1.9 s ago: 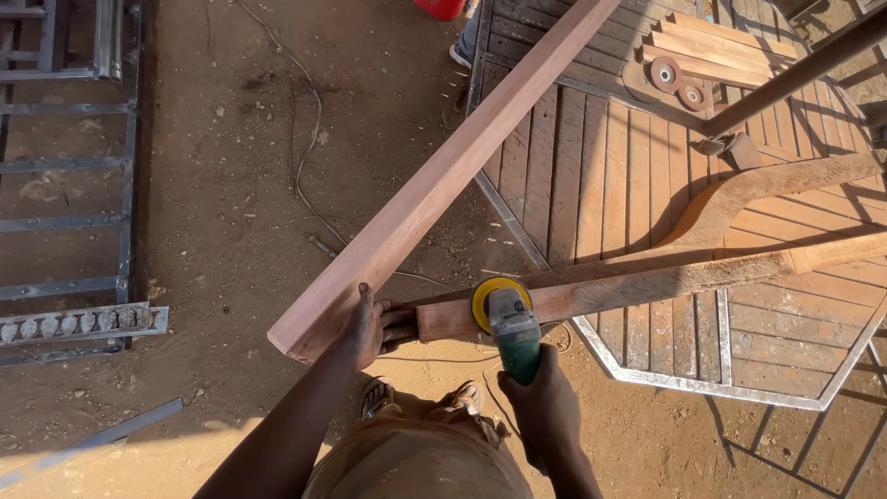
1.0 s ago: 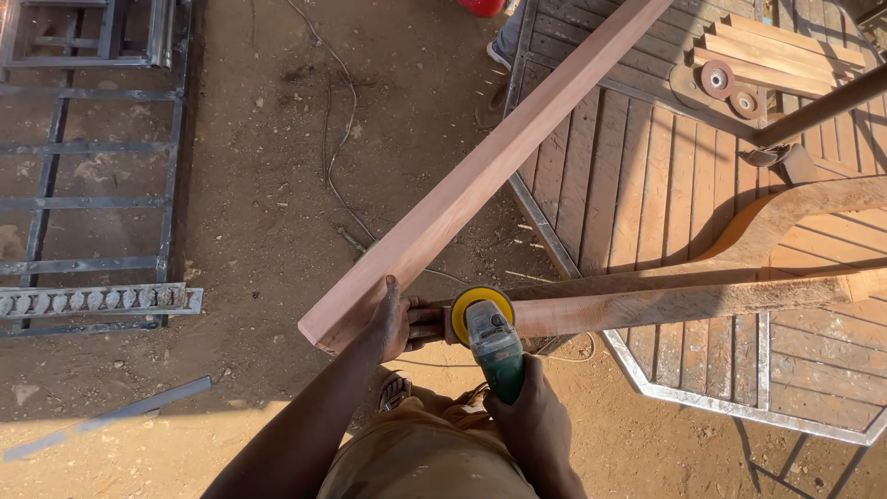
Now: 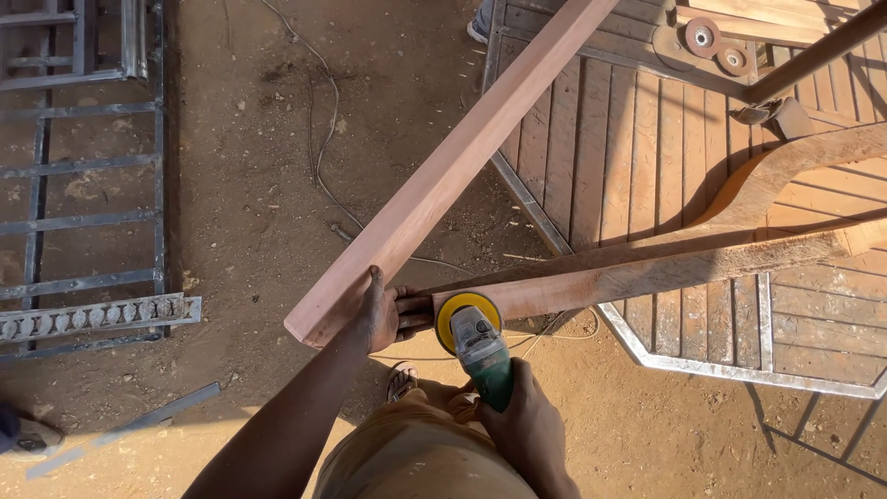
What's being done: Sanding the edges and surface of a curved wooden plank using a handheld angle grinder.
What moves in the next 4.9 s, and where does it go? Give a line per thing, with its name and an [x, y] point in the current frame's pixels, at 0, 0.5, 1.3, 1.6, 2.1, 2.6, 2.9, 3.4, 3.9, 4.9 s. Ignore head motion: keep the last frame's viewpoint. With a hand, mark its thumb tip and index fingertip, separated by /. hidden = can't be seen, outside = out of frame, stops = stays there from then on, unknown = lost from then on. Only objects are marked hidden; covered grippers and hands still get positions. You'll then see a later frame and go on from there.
green angle grinder with yellow disc: [482, 349] [493, 351] [506, 358] [618, 344] [522, 320] [557, 316] [554, 316] [653, 317] [556, 307] [707, 312]
long curved wooden plank: [714, 263] [716, 264] [718, 262] [712, 261] [712, 260] [720, 259] [722, 256] [715, 260] [716, 260] [752, 261]
left hand: [368, 266]/[418, 293] [372, 262]/[419, 294] [379, 264]/[419, 294] [382, 263]/[417, 296] [386, 272]/[415, 297] [445, 312]/[434, 296] [443, 311]/[436, 298] [438, 299]/[439, 298] [444, 309]/[434, 300] [485, 328]/[444, 288]
right hand: [483, 407]/[507, 375] [486, 405]/[515, 376] [503, 411]/[532, 378] [592, 374]/[631, 376] [516, 369]/[548, 341] [541, 359]/[570, 346] [551, 361]/[579, 332] [621, 342]/[666, 335] [548, 354]/[582, 322] [691, 352]/[725, 334]

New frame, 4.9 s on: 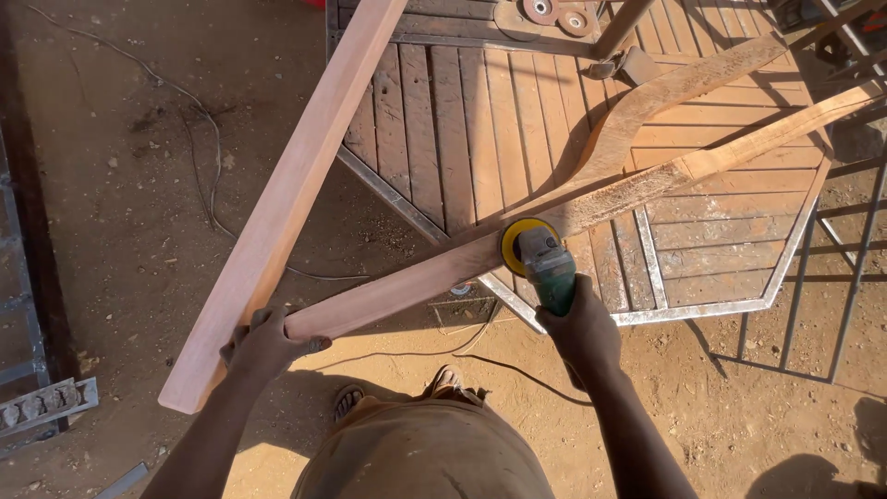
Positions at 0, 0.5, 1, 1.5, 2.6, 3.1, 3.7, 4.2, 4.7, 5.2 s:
green angle grinder with yellow disc: [549, 270] [566, 262] [587, 253] [462, 319] [538, 277] [485, 288] [648, 223] [601, 217] [617, 213] [559, 227]
left hand: [334, 341]/[294, 309] [380, 276]/[363, 284] [369, 261]/[358, 281] [354, 260]/[348, 276] [342, 277]/[336, 292] [345, 278]/[337, 294] [360, 286]/[346, 292] [354, 283]/[341, 294] stops
right hand: [540, 314]/[572, 287] [556, 308]/[587, 280] [575, 297]/[606, 279] [459, 367]/[490, 328] [526, 317]/[559, 298] [481, 336]/[513, 296] [625, 252]/[659, 241] [588, 256]/[620, 235] [605, 251]/[636, 230] [557, 272]/[584, 245]

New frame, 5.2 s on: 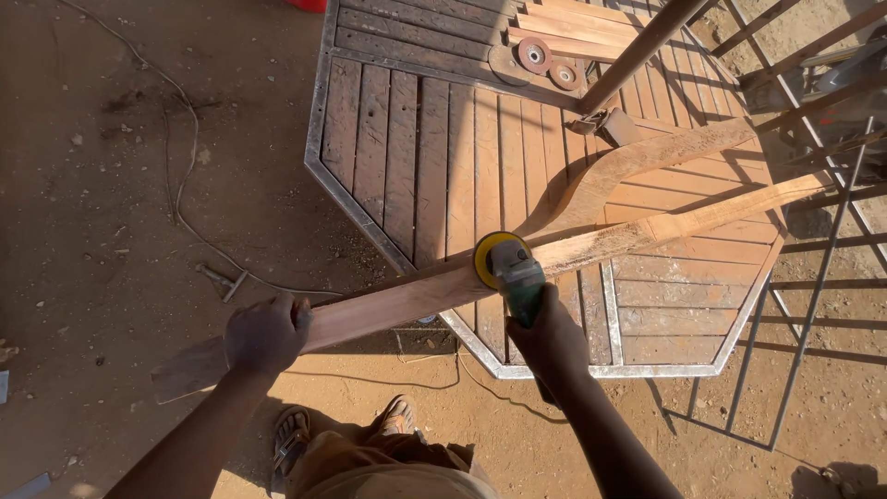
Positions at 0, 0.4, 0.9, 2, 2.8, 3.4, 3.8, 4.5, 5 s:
green angle grinder with yellow disc: [520, 279] [498, 297] [603, 291] [449, 331] [491, 295] [557, 291] [441, 329] [417, 325] [637, 250]
left hand: [304, 307]/[288, 319] [300, 305]/[287, 318] [301, 308]/[287, 318] [296, 304]/[286, 317] [299, 303]/[284, 315] [300, 298]/[285, 315] [293, 300]/[284, 317] [290, 299]/[286, 314] [395, 272]/[380, 287]
right hand: [512, 324]/[542, 299] [497, 343]/[527, 309] [582, 318]/[616, 314] [457, 379]/[478, 347] [491, 343]/[519, 305] [537, 328]/[574, 315] [451, 376]/[471, 343] [429, 370]/[447, 337] [641, 290]/[661, 275]

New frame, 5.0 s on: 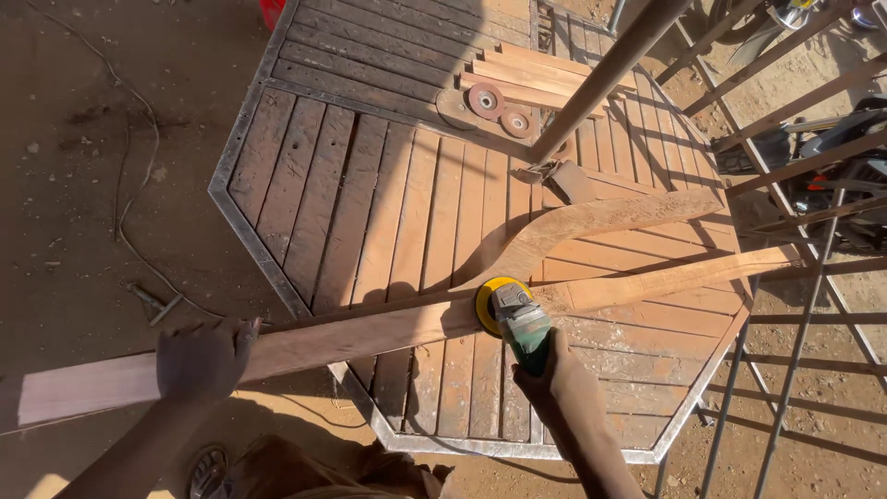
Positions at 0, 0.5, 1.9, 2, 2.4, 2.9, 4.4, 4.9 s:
green angle grinder with yellow disc: [524, 324] [645, 316] [542, 351] [587, 346] [514, 354] [604, 331] [612, 326] [311, 391]
long curved wooden plank: [446, 319] [475, 317] [462, 320] [471, 318] [464, 319] [466, 317] [489, 316] [451, 322]
left hand: [253, 324]/[241, 338] [379, 321]/[364, 323] [381, 314]/[360, 327] [382, 315]/[361, 327] [381, 313]/[356, 325] [381, 317]/[360, 325] [299, 374]/[266, 335] [184, 405]/[154, 361]
right hand: [522, 372]/[549, 356] [620, 339]/[653, 338] [536, 396]/[564, 380] [568, 382]/[602, 380] [504, 401]/[538, 385] [578, 362]/[618, 354] [588, 361]/[624, 361] [313, 459]/[340, 422]

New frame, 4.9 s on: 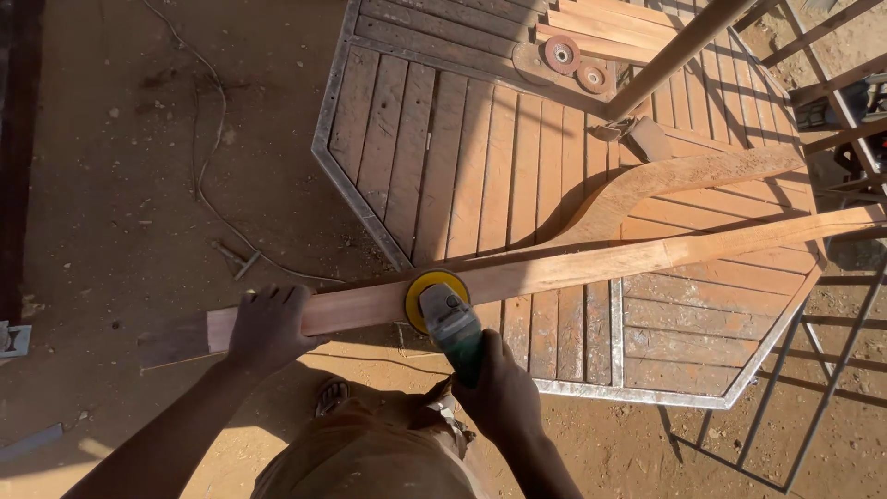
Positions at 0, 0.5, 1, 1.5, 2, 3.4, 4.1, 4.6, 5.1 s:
green angle grinder with yellow disc: [453, 327] [638, 316] [450, 330] [639, 287] [315, 335] [225, 348] [498, 302] [699, 272] [729, 286]
long curved wooden plank: [561, 270] [557, 269] [566, 269] [547, 273] [524, 277] [518, 275] [570, 266] [587, 259] [606, 262]
left hand: [327, 340]/[302, 302] [319, 340]/[302, 301] [315, 342]/[302, 303] [324, 335]/[300, 304] [137, 303]/[210, 311] [123, 299]/[210, 313] [324, 300]/[297, 268] [435, 310]/[413, 267] [603, 271]/[569, 262]
right hand: [462, 384]/[482, 354] [609, 347]/[646, 345] [468, 379]/[482, 347] [610, 316]/[646, 317] [309, 396]/[343, 352] [235, 409]/[262, 362] [480, 348]/[512, 339] [689, 309]/[713, 303] [722, 319]/[734, 306]

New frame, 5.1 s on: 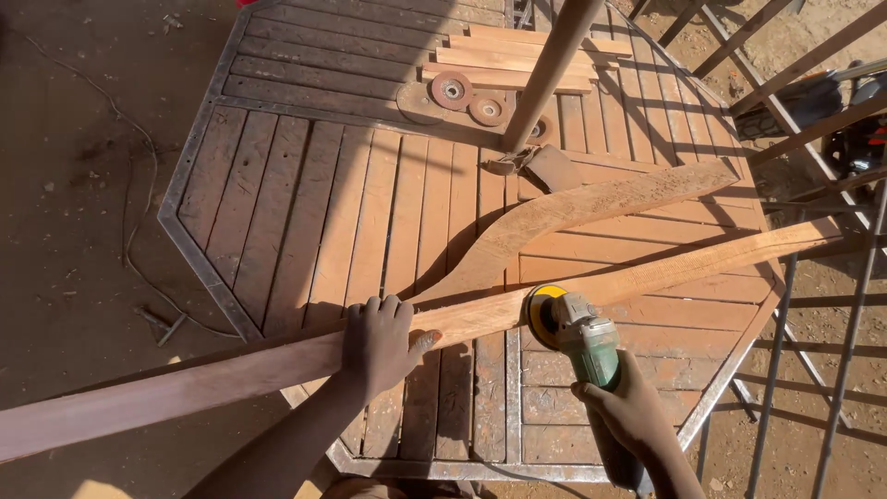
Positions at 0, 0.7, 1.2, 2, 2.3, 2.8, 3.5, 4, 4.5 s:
green angle grinder with yellow disc: [590, 345] [621, 308] [601, 322] [590, 309] [580, 298] [627, 306] [740, 262] [645, 297] [636, 288]
long curved wooden plank: [446, 324] [476, 314] [459, 317] [448, 319] [445, 318] [451, 317] [475, 311] stops
left hand: [441, 335]/[403, 327] [444, 288]/[420, 307] [443, 284]/[422, 305] [440, 287]/[425, 304] [441, 285]/[425, 300] [441, 286]/[424, 303] [438, 293]/[425, 308] [437, 297]/[423, 306] [436, 300]/[425, 307]
right hand: [578, 389]/[601, 369] [618, 345]/[641, 330] [601, 366]/[622, 346] [578, 348]/[610, 333] [570, 339]/[604, 326] [617, 340]/[639, 328] [724, 291]/[754, 281] [633, 332]/[658, 315] [636, 323]/[654, 300]

